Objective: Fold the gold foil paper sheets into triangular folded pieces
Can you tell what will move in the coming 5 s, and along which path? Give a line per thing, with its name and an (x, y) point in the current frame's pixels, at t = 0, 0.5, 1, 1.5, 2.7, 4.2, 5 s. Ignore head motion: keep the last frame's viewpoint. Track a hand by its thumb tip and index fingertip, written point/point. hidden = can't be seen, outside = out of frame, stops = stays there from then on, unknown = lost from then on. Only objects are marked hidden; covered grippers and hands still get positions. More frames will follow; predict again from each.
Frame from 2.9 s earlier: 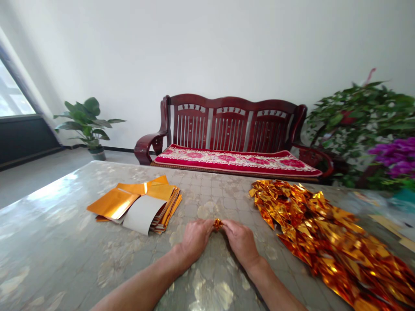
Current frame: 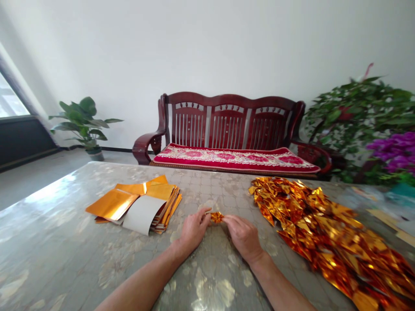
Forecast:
folded gold foil piece: (217, 218) (224, 209) (278, 197) hidden hidden hidden hidden
left hand: (208, 214)/(212, 210) (203, 209)/(204, 203) (204, 214)/(209, 210) (205, 215)/(211, 214) (207, 217)/(212, 216) (210, 225)/(216, 225) (154, 205)/(154, 200)
right hand: (230, 221)/(223, 220) (238, 215)/(232, 214) (284, 197)/(279, 195) (315, 205)/(309, 201) (285, 212)/(282, 206) (240, 222)/(235, 223) (239, 221)/(235, 221)

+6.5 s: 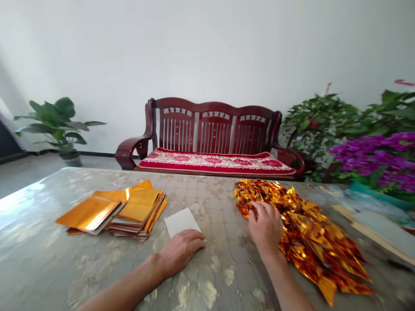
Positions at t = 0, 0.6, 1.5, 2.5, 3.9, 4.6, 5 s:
left hand: (200, 247)/(207, 250) (199, 244)/(205, 247) (198, 231)/(199, 226) (193, 228)/(192, 229) (198, 240)/(194, 247) (197, 239)/(196, 245) (197, 240)/(200, 240)
right hand: (253, 210)/(251, 204) (265, 210)/(263, 210) (214, 238)/(213, 241) (217, 239)/(209, 238) (220, 237)/(217, 242) (220, 235)/(217, 234) (220, 234)/(218, 233)

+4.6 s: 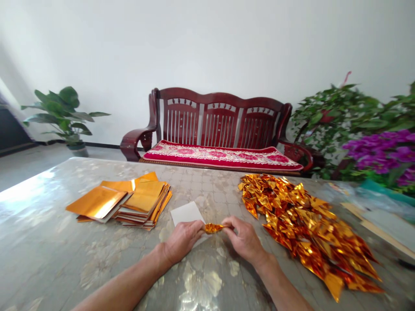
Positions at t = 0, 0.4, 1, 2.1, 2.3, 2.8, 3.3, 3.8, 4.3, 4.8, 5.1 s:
gold foil sheet with white back: (189, 222) (189, 222) (189, 222) (191, 224) (191, 224) (196, 225) (202, 217) (205, 216) (205, 216) (210, 218) (210, 223)
left hand: (202, 231)/(201, 236) (202, 231)/(206, 232) (202, 229)/(207, 228) (195, 224)/(198, 226) (193, 223)/(196, 219) (196, 227)/(201, 221) (201, 231)/(202, 232) (197, 222)/(196, 231) (195, 225)/(196, 228) (199, 232)/(204, 230) (194, 230)/(201, 233)
right hand: (226, 228)/(222, 227) (226, 227)/(224, 226) (233, 222)/(228, 225) (281, 208)/(280, 202) (268, 208)/(262, 204) (210, 240)/(205, 233) (215, 226)/(215, 232) (218, 223)/(215, 228) (217, 225)/(215, 228) (214, 231)/(211, 234) (213, 232)/(210, 231)

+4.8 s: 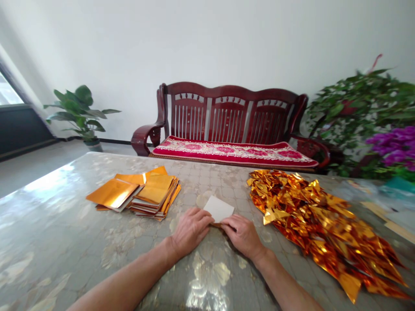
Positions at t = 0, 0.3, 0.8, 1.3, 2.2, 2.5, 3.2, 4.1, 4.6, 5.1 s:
gold foil sheet with white back: (218, 212) (218, 217) (212, 222) (209, 215) (215, 211) stops
left hand: (207, 225)/(212, 223) (203, 223)/(210, 226) (190, 217)/(203, 213) (205, 226)/(211, 227) (209, 218)/(210, 221) (209, 218)/(208, 224) (206, 216)/(202, 223) stops
right hand: (222, 224)/(220, 227) (222, 226)/(218, 224) (228, 222)/(223, 220) (226, 227)/(221, 224) (224, 219)/(225, 225) (224, 220)/(226, 226) (227, 218)/(231, 225) stops

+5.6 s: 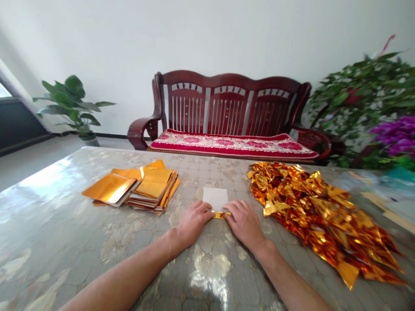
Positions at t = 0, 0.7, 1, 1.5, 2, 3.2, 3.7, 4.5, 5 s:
gold foil sheet with white back: (216, 202) (216, 203) (215, 204) (215, 205) (205, 206) (215, 204) stops
left hand: (211, 217)/(215, 217) (203, 225)/(206, 224) (207, 229)/(209, 229) (216, 232)/(218, 232) (217, 224)/(224, 211) (214, 216)/(212, 220) (209, 215)/(209, 219) (205, 213)/(200, 221) (205, 213)/(198, 217)
right hand: (225, 213)/(224, 211) (233, 217)/(228, 222) (238, 215)/(232, 217) (231, 208)/(235, 209) (229, 213)/(226, 209) (223, 219)/(222, 214) (224, 217)/(225, 222) stops

